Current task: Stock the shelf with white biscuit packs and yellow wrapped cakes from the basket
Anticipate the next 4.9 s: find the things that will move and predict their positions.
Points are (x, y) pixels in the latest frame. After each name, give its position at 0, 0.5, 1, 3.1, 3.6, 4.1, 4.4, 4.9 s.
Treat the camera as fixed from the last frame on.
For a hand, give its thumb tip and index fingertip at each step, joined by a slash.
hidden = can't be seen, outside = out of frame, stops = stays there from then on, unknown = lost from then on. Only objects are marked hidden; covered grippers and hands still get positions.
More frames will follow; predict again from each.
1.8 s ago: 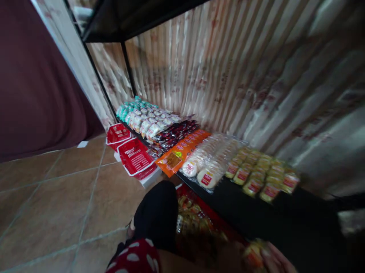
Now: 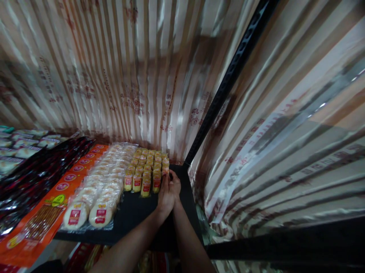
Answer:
yellow wrapped cake: hidden hidden hidden hidden (123, 265) (146, 251) (166, 211) (170, 181)
left hand: (185, 185)/(183, 179) (189, 180)/(186, 175) (174, 203)/(175, 195) unknown
right hand: (166, 181)/(164, 174) (168, 180)/(166, 172) (170, 200)/(168, 190) (134, 260)/(134, 254) outside/(131, 258) outside/(148, 251) (167, 221)/(170, 210) (171, 188)/(172, 180)

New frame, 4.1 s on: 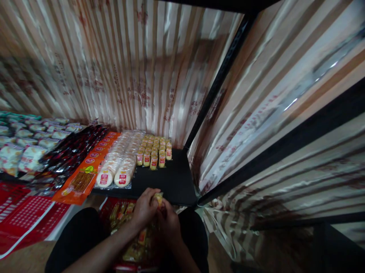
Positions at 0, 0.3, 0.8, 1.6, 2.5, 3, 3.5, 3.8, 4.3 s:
yellow wrapped cake: (158, 199) (171, 178) (173, 160) (170, 158) stops
left hand: (156, 198)/(161, 191) (168, 183)/(170, 173) (173, 168)/(173, 164) (171, 166)/(172, 162) (172, 167)/(173, 162) (166, 207)/(167, 196) (133, 224)/(134, 217) (133, 224)/(134, 219) (133, 217)/(135, 211)
right hand: (158, 209)/(159, 199) (172, 183)/(174, 177) (174, 163)/(175, 159) (171, 161)/(171, 157) (172, 161)/(172, 156) (168, 192)/(165, 187) (143, 222)/(140, 218) (143, 220)/(139, 218) (141, 223)/(136, 218)

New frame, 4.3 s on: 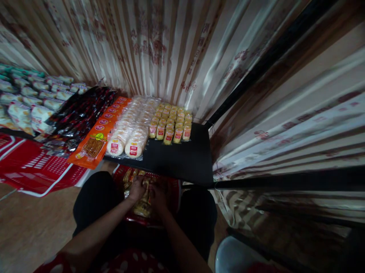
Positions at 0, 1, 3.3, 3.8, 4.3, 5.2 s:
yellow wrapped cake: hidden (172, 179) hidden (196, 120) stops
left hand: (144, 184)/(146, 179) (165, 181)/(164, 178) unknown
right hand: (152, 191)/(147, 186) (183, 182)/(179, 177) unknown

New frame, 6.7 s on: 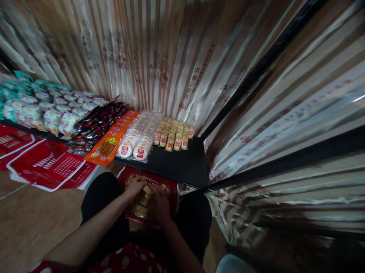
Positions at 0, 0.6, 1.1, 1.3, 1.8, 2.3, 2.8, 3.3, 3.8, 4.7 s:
yellow wrapped cake: hidden (167, 179) (176, 174) (182, 166) (197, 153) (199, 139) (195, 136) stops
right hand: (152, 197)/(150, 188) (174, 184)/(172, 179) (184, 172)/(182, 168) (185, 168)/(187, 164) (200, 155)/(202, 152) (200, 140)/(201, 136) (196, 137)/(197, 135) (194, 138)/(194, 139) (194, 138)/(194, 138) (189, 146)/(188, 142)

